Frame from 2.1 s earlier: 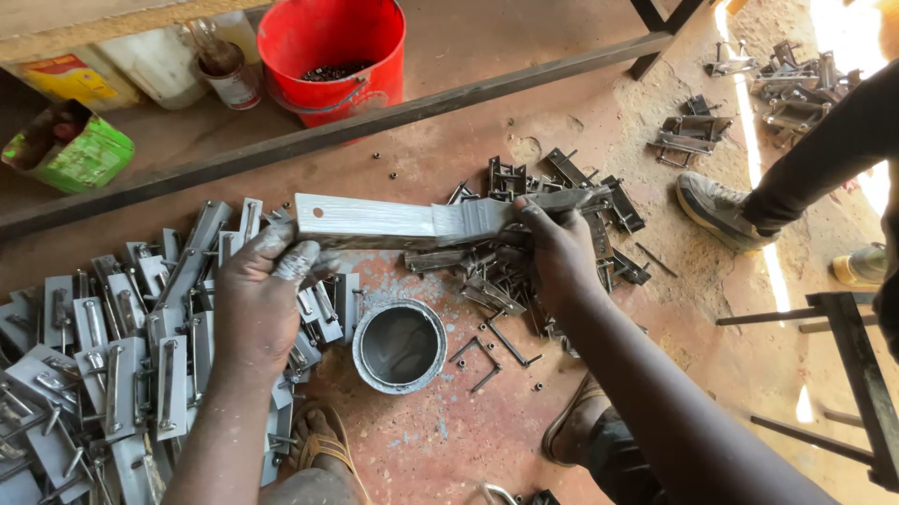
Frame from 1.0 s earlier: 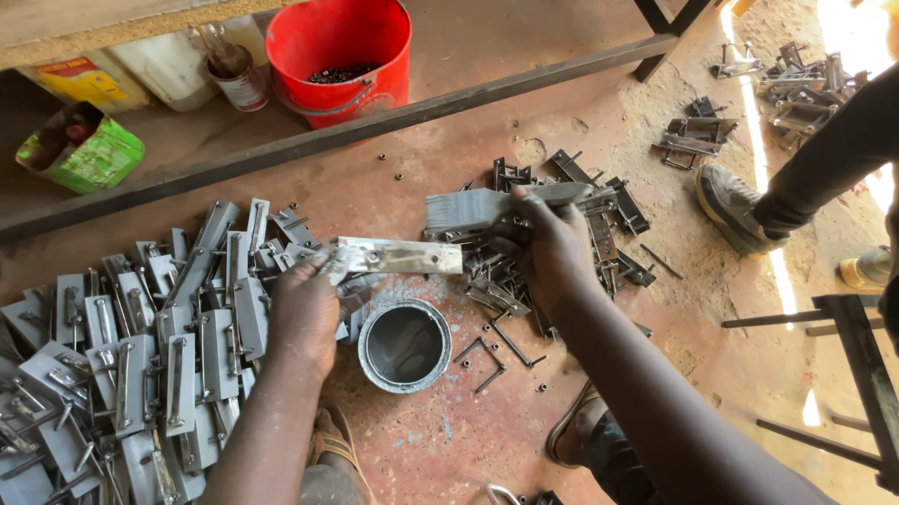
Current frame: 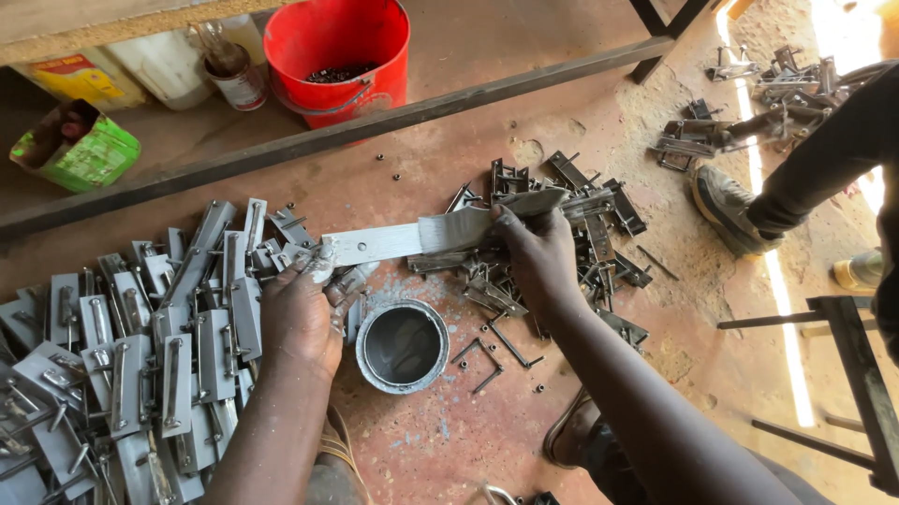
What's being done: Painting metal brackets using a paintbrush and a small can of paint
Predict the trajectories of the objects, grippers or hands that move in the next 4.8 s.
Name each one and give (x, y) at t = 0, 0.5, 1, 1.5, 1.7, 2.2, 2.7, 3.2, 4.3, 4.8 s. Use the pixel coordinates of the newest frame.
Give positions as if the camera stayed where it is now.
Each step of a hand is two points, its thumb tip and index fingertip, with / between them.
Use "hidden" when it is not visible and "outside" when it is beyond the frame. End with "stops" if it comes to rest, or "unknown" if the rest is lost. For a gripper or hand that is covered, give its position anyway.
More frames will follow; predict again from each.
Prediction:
gray paintbrush: (492, 219) (473, 215) (511, 196) (517, 218) (521, 223) (498, 221) (445, 236) (522, 220) (453, 236) (477, 234)
metal angle bracket with holes: (389, 243) (404, 256) (395, 243) (415, 247) (400, 249) (429, 259) (404, 264) (391, 314) (394, 280) (371, 261)
left hand: (334, 241)/(338, 241) (350, 260)/(354, 254) (348, 253)/(351, 243) (359, 258)/(366, 245) (352, 262)/(357, 248) (380, 266)/(390, 257) (361, 261)/(363, 258) (367, 298)/(366, 295) (327, 283)/(326, 269) (320, 259)/(319, 254)
right hand: (490, 206)/(498, 216) (469, 203)/(480, 208) (519, 180)/(526, 186) (512, 204)/(518, 207) (508, 213)/(515, 209) (491, 206)/(491, 210) (449, 222)/(455, 222) (516, 207)/(518, 207) (453, 225)/(456, 227) (469, 236)/(473, 229)

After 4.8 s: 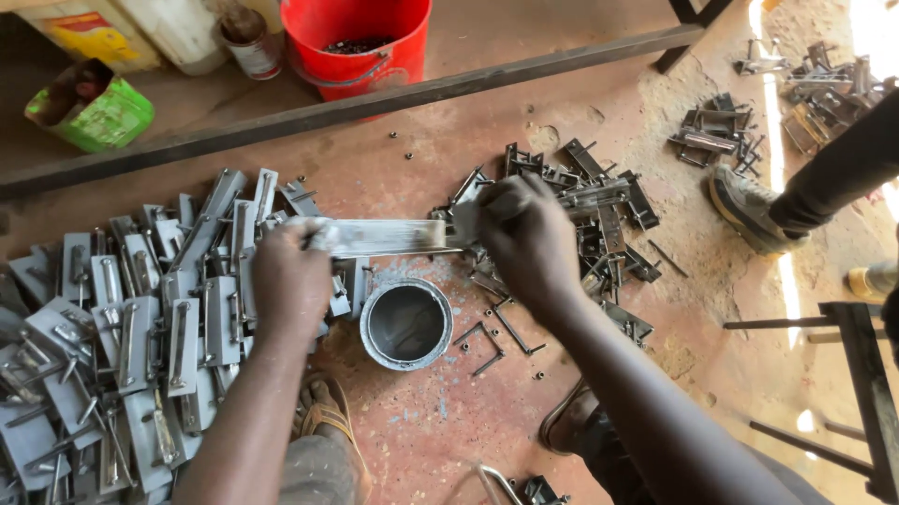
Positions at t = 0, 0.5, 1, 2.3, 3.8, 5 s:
gray paintbrush: (489, 213) (525, 205) (409, 304) (496, 260) (498, 188) (489, 196)
metal angle bracket with holes: (379, 236) (361, 223) (362, 195) (343, 220) (370, 234) (339, 229)
left hand: (328, 230)/(328, 225) (291, 226)/(293, 214) (311, 195)/(314, 192) (271, 224)/(273, 212) (291, 230)/(297, 217) (262, 229)/(269, 219)
right hand: (480, 215)/(485, 208) (520, 197)/(524, 199) (403, 310)/(409, 301) (516, 232)/(505, 241) (510, 176)/(502, 170) (509, 189)/(498, 176)

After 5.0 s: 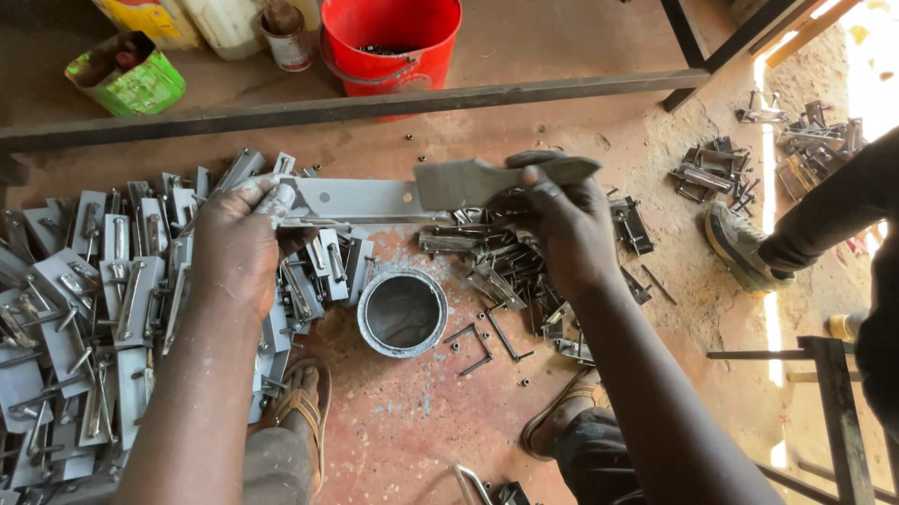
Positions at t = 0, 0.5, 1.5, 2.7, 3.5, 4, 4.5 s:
gray paintbrush: (503, 180) (524, 188) (530, 206) (502, 179) (499, 192) (464, 220) (564, 195)
metal angle bracket with holes: (358, 201) (371, 208) (414, 227) (421, 227) (397, 215) (419, 246) (388, 226)
left hand: (288, 189)/(295, 182) (308, 197)/(311, 188) (347, 204)/(355, 196) (351, 212)/(361, 202) (324, 194)/(328, 192) (384, 223)/(391, 224) (323, 224)/(340, 213)
right hand: (523, 173)/(513, 163) (546, 174)/(539, 173) (536, 193)/(539, 193) (524, 163)/(519, 174) (515, 181)/(514, 183) (480, 190)/(482, 209) (575, 170)/(567, 185)

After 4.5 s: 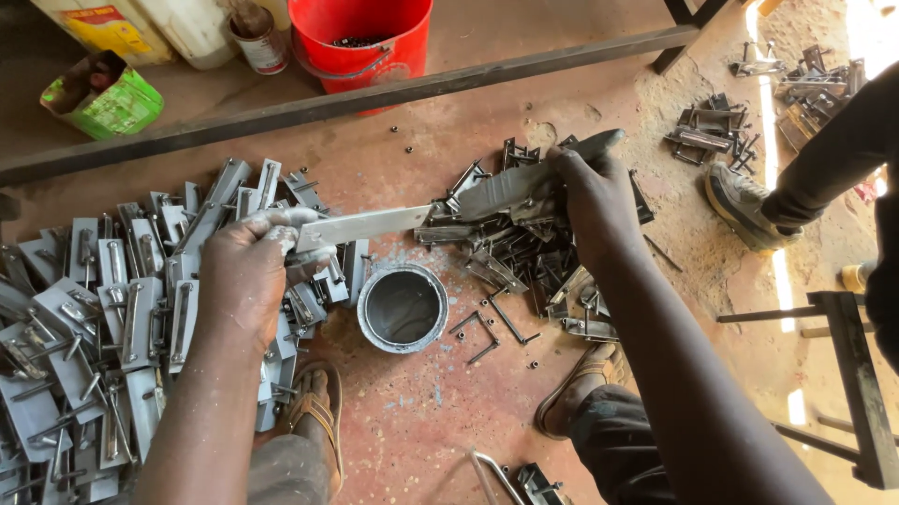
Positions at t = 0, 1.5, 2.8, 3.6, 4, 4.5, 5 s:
gray paintbrush: (539, 177) (483, 214) (498, 209) hidden hidden (525, 248) (491, 263)
metal angle bracket with holes: (361, 229) (358, 233) (362, 222) (392, 242) (389, 243) (371, 267) (394, 254)
square steel U-bolt: (486, 328) (486, 328) (486, 328) (481, 320) (483, 319) (485, 234) (445, 254)
left hand: (293, 234)/(309, 221) (303, 229)/(313, 214) (292, 218)/(299, 199) (341, 240)/(354, 226) (340, 236)/(356, 227) (325, 238)/(343, 220) (349, 226)/(360, 210)
right hand: (548, 150)/(542, 165) (494, 198)/(492, 206) (498, 191)/(495, 195) (483, 319)/(499, 326) (488, 330)/(496, 317) (490, 222)/(491, 227) (448, 237)/(455, 257)

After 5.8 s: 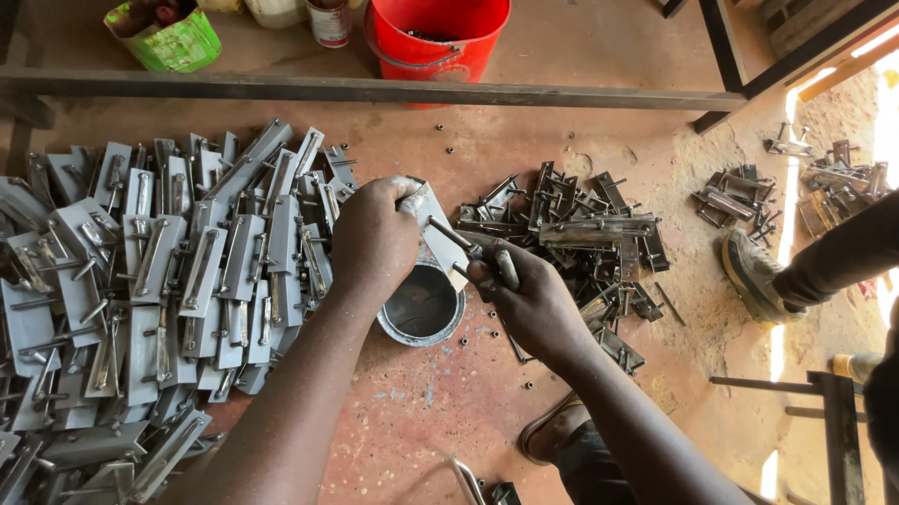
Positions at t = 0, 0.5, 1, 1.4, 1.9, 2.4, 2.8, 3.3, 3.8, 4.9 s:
gray paintbrush: (508, 288) (505, 272) (551, 265) (536, 308) (564, 319) (516, 318) (515, 323) (550, 296) (502, 287) (527, 266)
metal angle bracket with holes: (440, 238) (460, 247) (470, 292) (483, 362) (488, 280) (493, 252) (475, 254) (458, 275) (426, 307) (416, 315)
square steel U-bolt: (479, 267) (471, 251) (464, 294) (462, 367) (504, 278) (498, 243) (476, 249) (495, 273) hidden hidden
left hand: (413, 202)/(417, 191) (445, 211)/(449, 205) (469, 244)/(480, 243) (493, 325)/(500, 340) (461, 255)/(451, 231) (495, 245)/(481, 290) (495, 248)/(503, 283) (465, 294)/(443, 310) (433, 302)/(400, 323) (442, 294)/(406, 328)
right hand: (465, 259)/(464, 262) (466, 264)/(481, 257) (507, 220)/(514, 239) (512, 327)/(505, 326) (520, 286)/(510, 287) (499, 268)/(497, 264) (482, 276)/(481, 268) (544, 240)/(529, 261) (495, 280)/(497, 281) (532, 279)/(526, 261)

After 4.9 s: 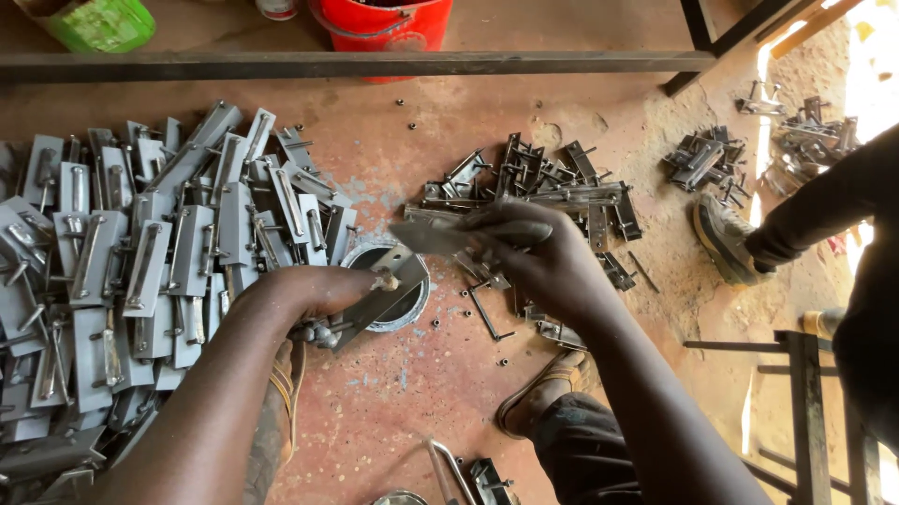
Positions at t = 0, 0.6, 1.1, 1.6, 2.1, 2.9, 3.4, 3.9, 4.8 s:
gray paintbrush: (471, 236) (557, 174) (495, 217) (504, 207) (478, 204) (529, 252) (513, 313) (504, 347) (561, 268)
metal angle bracket with holes: (375, 296) (349, 172) (337, 134) (334, 142) (349, 158) (432, 248) (435, 228) (415, 209) (445, 218)
square steel U-bolt: hidden (367, 153) (369, 124) (377, 135) (374, 149) (423, 233) (438, 228) (425, 208) hidden
square steel U-bolt: (482, 314) (482, 314) (482, 314) (482, 314) (482, 314) (482, 314) (481, 300) (486, 293) (527, 208)
left hand: (400, 272)/(367, 310) (387, 213)/(328, 184) (380, 193)/(312, 114) (368, 192)/(307, 115) (348, 223)/(307, 146) (437, 240)/(433, 294) (440, 235)/(434, 265) (430, 207)/(409, 250) (444, 269)/(417, 184)
right hand: (475, 249)/(469, 230) (595, 158)/(579, 184) (520, 194)/(512, 209) (530, 193)/(527, 201) (493, 184)/(499, 201) (501, 213)/(506, 233) (485, 301)/(499, 310) (487, 307)/(494, 310) (529, 213)/(527, 204)

